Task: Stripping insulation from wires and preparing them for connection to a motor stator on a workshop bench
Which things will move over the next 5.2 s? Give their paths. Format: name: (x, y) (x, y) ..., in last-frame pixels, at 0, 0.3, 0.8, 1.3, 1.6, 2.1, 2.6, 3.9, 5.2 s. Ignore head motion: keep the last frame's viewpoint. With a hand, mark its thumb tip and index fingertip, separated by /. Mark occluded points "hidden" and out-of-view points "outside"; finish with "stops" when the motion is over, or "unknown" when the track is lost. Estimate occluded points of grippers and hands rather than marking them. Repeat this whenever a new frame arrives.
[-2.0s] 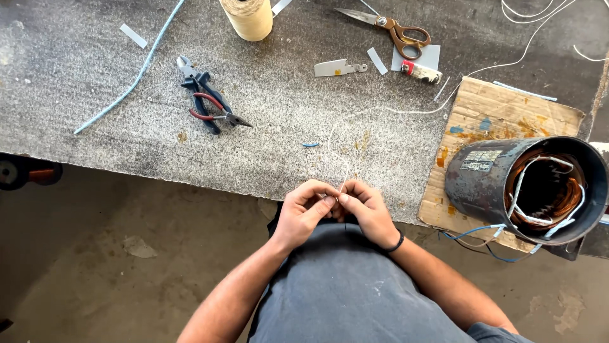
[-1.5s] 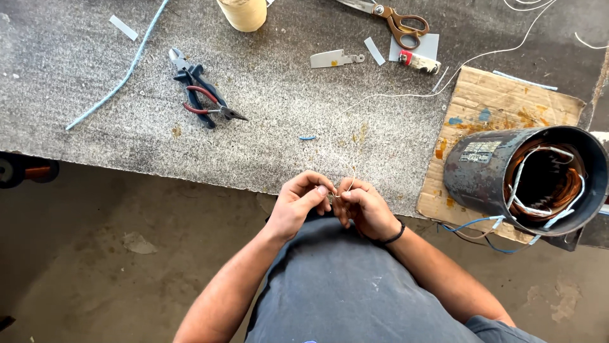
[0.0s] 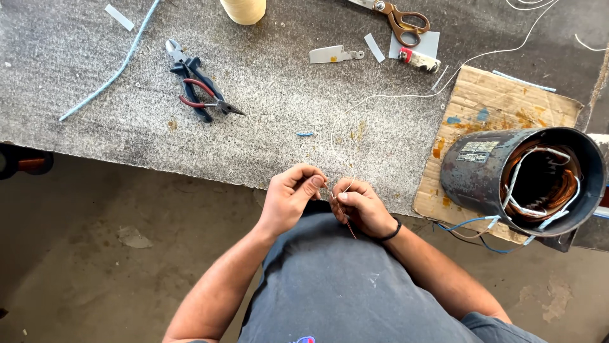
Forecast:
long white string: (421, 95) (421, 97) (407, 79) (410, 77) (408, 79) (409, 74) (408, 81) (406, 66) (390, 54)
thin copper wire needle: (343, 215) (343, 212) (347, 197) (341, 186) (352, 204) (333, 179) (324, 177) (333, 169) (333, 163)
left hand: (321, 176)/(326, 179) (317, 172)/(323, 176) (308, 166)/(313, 170) (326, 176)/(331, 179) (313, 166)/(320, 169) (320, 161)/(323, 160) (316, 166)/(321, 163) (329, 171)/(330, 168) (326, 164)/(329, 154)
right hand: (339, 193)/(333, 196) (341, 194)/(335, 199) (348, 186)/(345, 186) (340, 179)/(336, 180) (353, 171)/(347, 175) (341, 171)/(336, 169) (333, 178)/(322, 179) (339, 168)/(335, 165) (346, 157)/(341, 158)

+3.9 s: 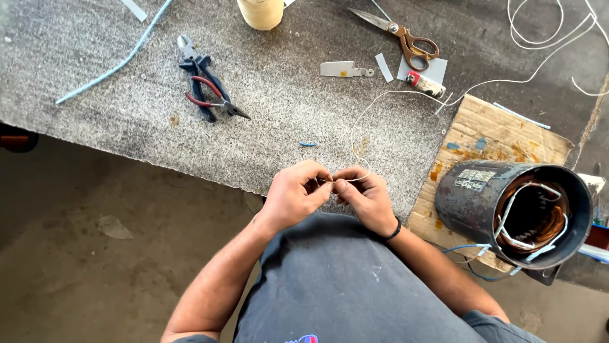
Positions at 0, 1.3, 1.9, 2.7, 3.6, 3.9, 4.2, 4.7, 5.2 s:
long white string: (415, 91) (401, 78) (402, 83) stops
thin copper wire needle: (333, 183) (333, 177) (335, 177) (333, 178) (335, 180) (334, 181) (333, 184) (330, 193) (326, 199)
left hand: (329, 184)/(331, 181) (327, 177)/(331, 168) (329, 177)/(333, 173) (335, 183)/(333, 175) (335, 183)/(334, 178) (335, 183)/(331, 179) (339, 186)/(334, 175) (331, 185)/(333, 179) (332, 187)/(328, 180)
right hand: (339, 182)/(334, 179) (346, 172)/(341, 172) (338, 179)/(335, 177) (338, 181)/(331, 181) (340, 181)/(342, 177) (339, 181)/(336, 176) (340, 181)/(335, 178) (339, 178)/(333, 179) (336, 179)/(334, 182)

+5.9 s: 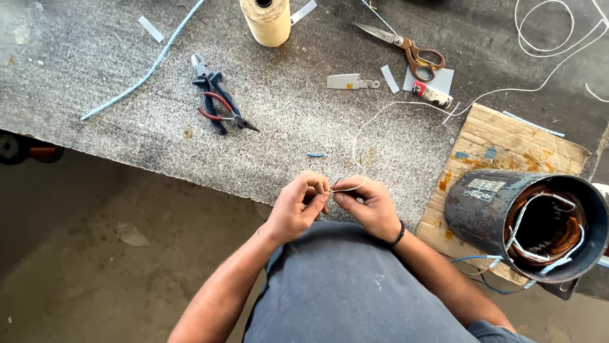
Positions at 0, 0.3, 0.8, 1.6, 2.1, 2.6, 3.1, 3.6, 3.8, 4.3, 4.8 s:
long white string: (419, 103) (415, 108) (412, 125) (403, 138) (407, 132) (405, 124) (410, 129) (403, 130) (400, 135) (401, 131) (401, 127)
thin copper wire needle: (331, 191) (325, 199) (318, 212) (312, 222) (310, 230) (307, 233) (311, 230) (317, 236) (297, 239) (315, 234) (318, 233)
left hand: (326, 192)/(320, 194) (321, 202)/(315, 200) (316, 215)/(316, 202) (310, 229)/(314, 227) (306, 234)/(311, 239) (303, 235)/(308, 240) (306, 231)/(309, 238) (312, 236)/(318, 241) (298, 238)/(306, 242) (309, 233)/(313, 241) (302, 237)/(301, 245)
right hand: (336, 198)/(334, 187) (327, 203)/(326, 198) (318, 216)/(317, 212) (320, 223)/(317, 217) (324, 214)/(320, 225) (335, 205)/(328, 218) (312, 230)/(307, 225) (322, 237)/(320, 235) (340, 234)/(341, 230) (311, 240)/(317, 237) (333, 233)/(340, 240)

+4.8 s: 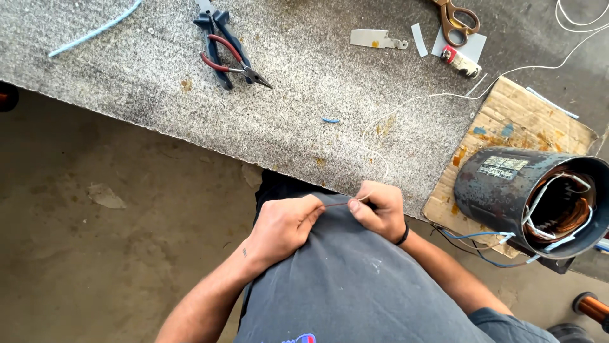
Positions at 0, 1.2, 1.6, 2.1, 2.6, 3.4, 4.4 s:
long white string: (440, 94) (458, 100) (458, 95) (460, 90) (471, 88) (465, 82) (397, 136)
thin copper wire needle: (335, 204) (343, 216) (349, 207) (345, 210) (353, 198) (338, 189) (292, 186)
left hand: (320, 208)/(318, 216) (309, 220)/(309, 227) (337, 213)/(338, 220) (327, 214)/(334, 224) (328, 212)/(336, 206) (294, 156)/(304, 182) (268, 158)/(286, 183)
right hand: (350, 205)/(356, 211) (368, 221)/(373, 227) (355, 208)/(355, 197) (366, 205)/(361, 207) (367, 203)/(367, 202) (376, 195)/(360, 195) (330, 184)/(315, 187)

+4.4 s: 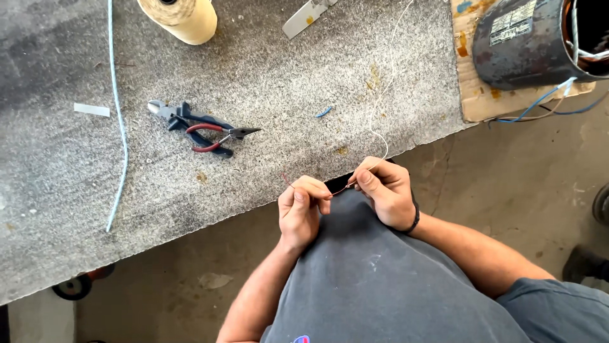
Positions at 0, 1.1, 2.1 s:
long white string: (385, 86) (432, 79) (517, 87)
thin copper wire needle: (333, 194) (373, 201) outside
left hand: (298, 189)/(327, 195) (326, 173)/(339, 194) (573, 177)/(554, 180)
right hand: (362, 170)/(352, 181) (402, 197)/(389, 202) outside

